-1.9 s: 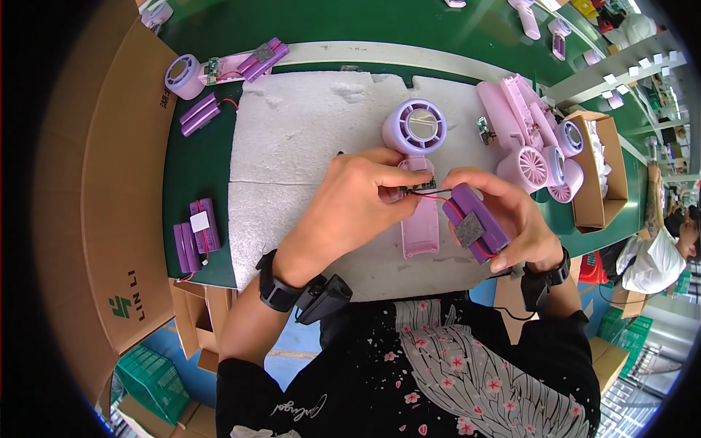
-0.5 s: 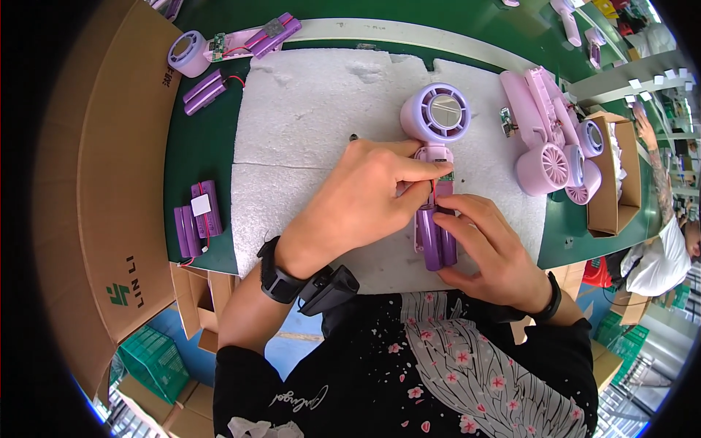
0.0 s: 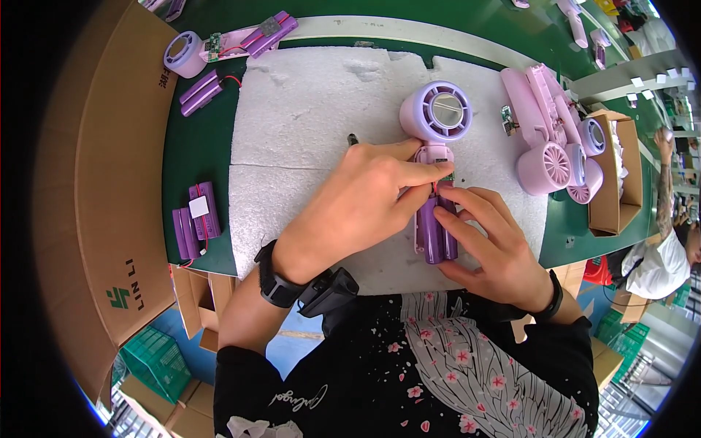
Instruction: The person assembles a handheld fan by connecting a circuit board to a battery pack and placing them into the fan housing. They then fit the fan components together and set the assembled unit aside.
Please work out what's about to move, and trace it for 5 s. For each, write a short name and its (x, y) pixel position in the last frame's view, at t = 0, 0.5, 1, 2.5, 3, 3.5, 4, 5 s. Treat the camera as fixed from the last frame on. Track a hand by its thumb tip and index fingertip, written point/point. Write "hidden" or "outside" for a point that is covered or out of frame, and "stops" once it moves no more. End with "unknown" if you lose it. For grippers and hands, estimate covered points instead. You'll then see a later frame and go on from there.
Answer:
lilac handheld fan housing: (435, 152) (435, 152) (434, 153) (435, 152) (436, 156) (433, 160) outside outside
purple battery pack with gray pad: (438, 231) (438, 224) (441, 226) (436, 213) (436, 224) (434, 222) (541, 28) (541, 28)
left hand: (419, 183)/(449, 163) (420, 183)/(448, 161) (418, 185)/(446, 165) (422, 210)/(442, 165) (423, 212)/(441, 167) (428, 215)/(448, 170) (394, 145)/(394, 100) (420, 168)/(424, 146)
right hand: (448, 263)/(440, 214) (448, 258)/(442, 213) (459, 259)/(444, 215) (436, 247)/(446, 201) (434, 187)/(444, 174) (446, 223)/(449, 197) (451, 146)/(461, 94) (537, 184)/(559, 129)

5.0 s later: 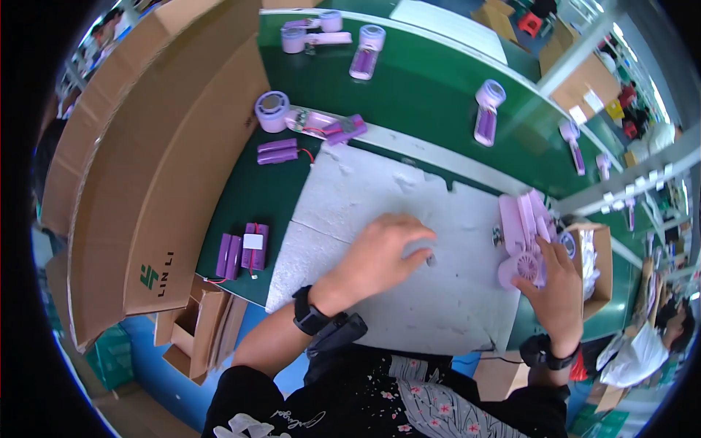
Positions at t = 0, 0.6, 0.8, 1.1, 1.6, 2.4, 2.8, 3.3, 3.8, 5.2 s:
lilac handheld fan housing: (311, 39) (337, 39) (349, 41) (357, 49) (456, 188) (424, 268) stops
purple battery pack with white sticker: (254, 246) (254, 246) (254, 246) (254, 246) (254, 246) (472, 288) (444, 284) (439, 295) (435, 296) (448, 311)
small green circuit board: hidden hidden hidden hidden hidden hidden (403, 263) (405, 271) (406, 281) hidden
left hand: (425, 253)/(431, 237) (455, 244)/(453, 239) (462, 243)/(458, 240) (468, 240)/(465, 237) (299, 266)/(278, 233) (435, 316)/(445, 295) (390, 274)/(401, 256) (396, 287)/(410, 265) (392, 284)/(417, 271) (401, 303)/(407, 285)
right hand: (513, 275)/(536, 233) (382, 61)/(376, 44) (381, 57)/(378, 46) (385, 61)/(390, 56) (483, 212)/(495, 213) (445, 283)/(457, 273) (420, 277)/(432, 272) (419, 284)/(425, 276) (419, 289)/(423, 276) (425, 302)/(423, 299)

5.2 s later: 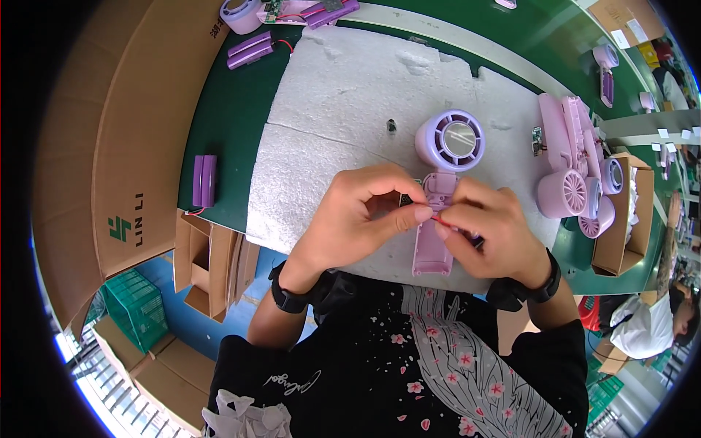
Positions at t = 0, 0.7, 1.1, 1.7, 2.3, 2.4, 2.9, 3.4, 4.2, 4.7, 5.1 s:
purple battery pack with white sticker: (474, 239) (490, 226) (490, 224) (493, 222) (484, 218) (486, 217) (490, 214) (489, 212) (496, 217) (501, 221) (507, 216)
small green circuit board: hidden (418, 198) (420, 202) (424, 207) (441, 200) (443, 200) (454, 194) (454, 195) (442, 209) (452, 208) (460, 203)
left hand: (417, 228)/(424, 204) (415, 226)/(425, 186) (416, 227)/(421, 187) (416, 225)/(428, 200) (418, 216)/(438, 183) (419, 217)/(438, 184) (419, 212)/(440, 188) (420, 209)/(439, 189) (422, 225)/(443, 196) (433, 223)/(445, 196) (442, 221)/(451, 191)
right hand: (446, 228)/(444, 223) (451, 223)/(449, 212) (453, 221)/(453, 212) (455, 219)/(459, 214) (447, 213)/(452, 185) (447, 214)/(454, 184) (448, 210)/(455, 174) (447, 208)/(451, 175) (455, 216)/(448, 212) (465, 214)/(470, 201) (471, 206)/(477, 193)

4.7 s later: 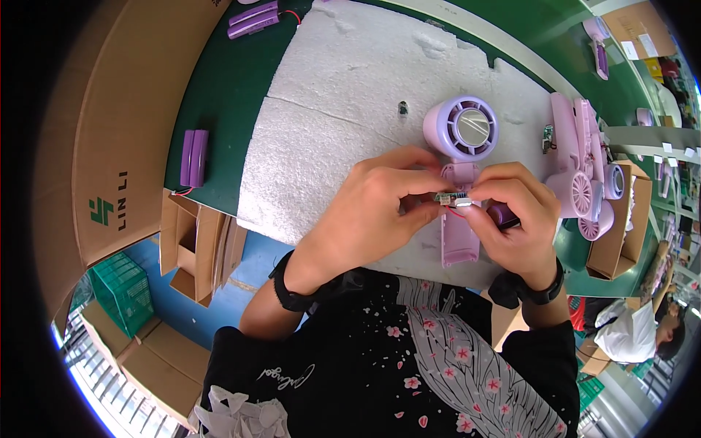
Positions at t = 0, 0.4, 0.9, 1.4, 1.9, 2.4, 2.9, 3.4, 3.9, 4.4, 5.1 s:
purple battery pack with white sticker: (503, 216) (509, 210) (514, 204) (511, 210) (509, 212) (509, 204) (498, 231) (512, 224) (488, 216) stops
small green circuit board: (453, 199) (462, 194) (470, 184) (460, 192) (456, 192) (461, 200) (465, 196) (464, 195) (451, 197) (447, 199) (444, 189)
left hand: (431, 213)/(446, 186) (441, 212)/(453, 182) (443, 207)/(447, 177) (442, 207)/(455, 171) (440, 206)/(449, 172) (437, 196)/(468, 182) (445, 196)/(470, 186) (440, 199)/(470, 184) (422, 205)/(455, 184) (420, 207)/(448, 187) (417, 203)/(448, 179)
right hand: (466, 206)/(473, 193) (473, 198)/(481, 185) (477, 194)/(484, 179) (471, 200)/(472, 183) (469, 198)/(474, 186) (465, 198)/(480, 175) (479, 251)/(482, 177) (503, 241)/(510, 194) (497, 232)/(503, 223) (492, 237)/(496, 229) (566, 234)/(573, 223)

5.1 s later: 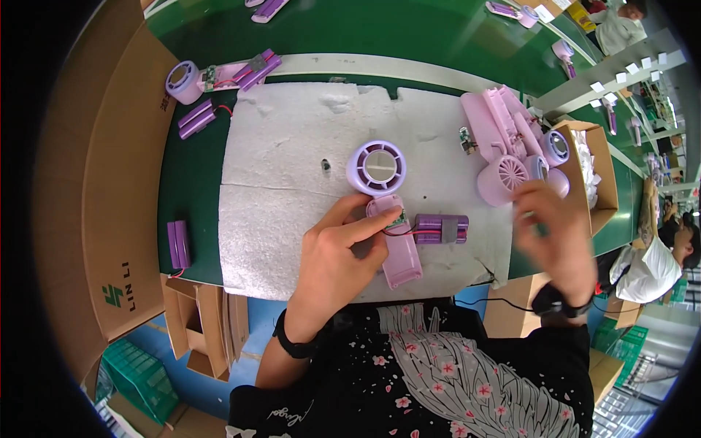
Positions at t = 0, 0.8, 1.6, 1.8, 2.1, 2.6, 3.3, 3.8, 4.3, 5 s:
purple battery pack with white sticker: (441, 229) (449, 267) (427, 290) (411, 281) (406, 271) (408, 261) (408, 262) (405, 259) stops
left hand: (377, 239)/(395, 210) (381, 236)/(399, 206) (392, 240)/(402, 208) (391, 238)/(403, 206) (387, 235)/(401, 208) (383, 235)/(403, 209) (393, 236)/(408, 210) (396, 242)/(409, 215) (404, 262)/(408, 212) (402, 254)/(408, 208)
right hand: (528, 218)/(531, 205) (442, 273)/(419, 217) (433, 317)/(407, 265) (420, 307)/(398, 258) (421, 296)/(399, 251) (422, 287)/(416, 251) (435, 291)/(426, 256) (436, 292)/(426, 260) (423, 281)/(413, 231) (411, 286)/(403, 227)

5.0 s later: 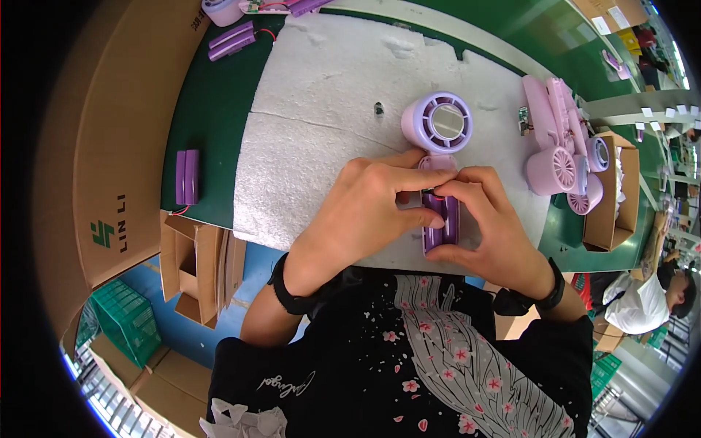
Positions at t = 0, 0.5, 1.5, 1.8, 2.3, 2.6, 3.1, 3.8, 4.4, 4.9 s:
lilac handheld fan housing: (438, 166) (439, 168) outside stops
purple battery pack with white sticker: (440, 222) (440, 226) outside stops
lilac handheld fan housing: (561, 117) (561, 117) (564, 121) (663, 176) (442, 141) (452, 144) stops
purple battery pack with red wire: (187, 177) (187, 177) (187, 177) (187, 177) (193, 179) (187, 178) (513, 219) (474, 190) (468, 198) (466, 201)
small green circuit board: hidden hidden hidden hidden (413, 156) (410, 157) (410, 157) (422, 178) (415, 166) (418, 184)
left hand: (433, 220)/(449, 172) (431, 225)/(451, 174) (423, 192)/(429, 173) (432, 188)/(438, 172) (209, 168)/(188, 143) (212, 175)/(182, 142) (434, 195)/(431, 158) (420, 191)/(425, 169) (401, 187)/(426, 169) (413, 199)/(432, 181)
right hand: (433, 255)/(440, 192) (442, 260)/(442, 205) (544, 94)/(550, 68) (677, 151)/(690, 123) (460, 206)/(437, 196) (468, 223)/(453, 208) (510, 171)/(489, 163) (443, 186)/(447, 177) (443, 194)/(447, 189) (438, 194)/(440, 187)

